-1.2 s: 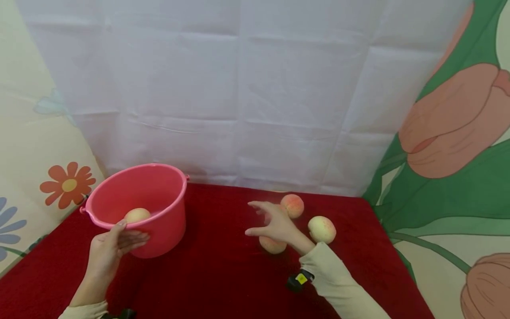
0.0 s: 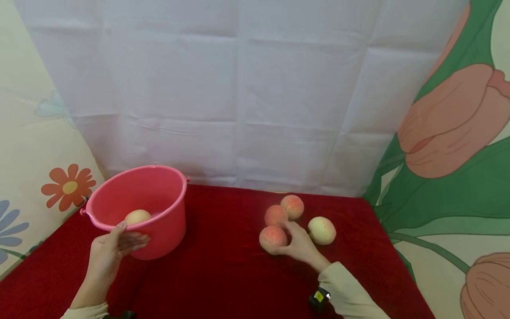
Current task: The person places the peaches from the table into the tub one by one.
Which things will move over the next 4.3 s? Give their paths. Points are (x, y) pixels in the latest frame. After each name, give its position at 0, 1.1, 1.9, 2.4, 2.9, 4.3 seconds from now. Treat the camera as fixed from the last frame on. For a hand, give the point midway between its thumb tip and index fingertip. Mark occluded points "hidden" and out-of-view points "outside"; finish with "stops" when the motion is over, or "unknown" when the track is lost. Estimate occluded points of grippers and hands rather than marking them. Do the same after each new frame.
pink peach: (273, 239) (273, 238) (273, 234) (270, 229) (268, 224) (248, 199)
right hand: (275, 238) (273, 240) (273, 235) (271, 229) (268, 225) (247, 200)

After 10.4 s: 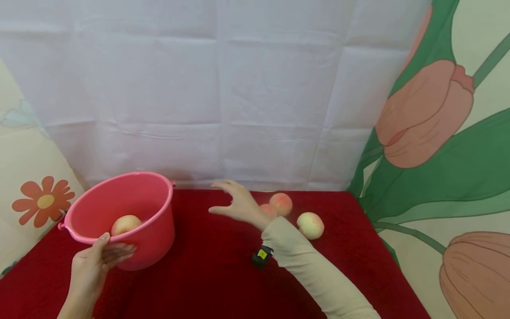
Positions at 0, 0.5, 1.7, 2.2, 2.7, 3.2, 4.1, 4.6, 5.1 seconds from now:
pink peach: (267, 212) (267, 212) (267, 212) (266, 216) (266, 216) (265, 211) (264, 204) (260, 200) (257, 193)
right hand: (210, 199) (233, 202) (265, 212) (263, 218) (264, 217) (263, 212) (263, 204) (261, 200) (257, 192)

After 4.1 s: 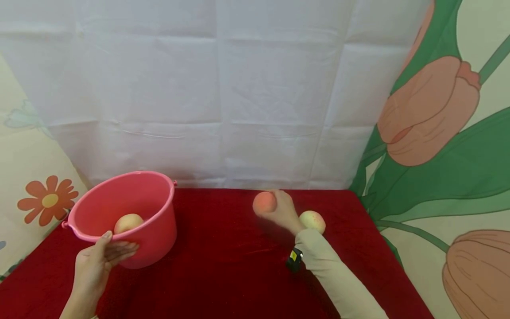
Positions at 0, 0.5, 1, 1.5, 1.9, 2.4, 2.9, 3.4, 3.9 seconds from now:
pink peach: (265, 204) (261, 199) (257, 192) (252, 185) (245, 181) (228, 178) (207, 176) (192, 177) (177, 182)
right hand: (264, 203) (262, 199) (258, 191) (252, 185) (246, 180) (227, 177) (208, 176) (192, 176) (175, 181)

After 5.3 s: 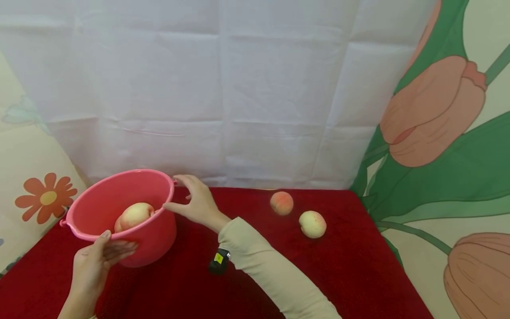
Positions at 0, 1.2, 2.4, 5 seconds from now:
right hand: (167, 192) (223, 208) (268, 205) unknown

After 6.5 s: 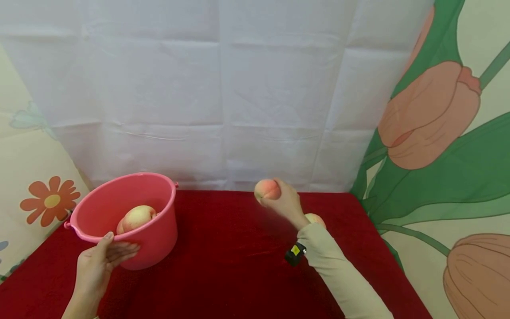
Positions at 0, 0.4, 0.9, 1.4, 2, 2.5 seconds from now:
pink and yellow peach: (267, 192) (262, 190) (251, 187) (234, 182) (219, 179) (208, 179)
right hand: (269, 191) (263, 189) (251, 187) (233, 182) (219, 177) (207, 178)

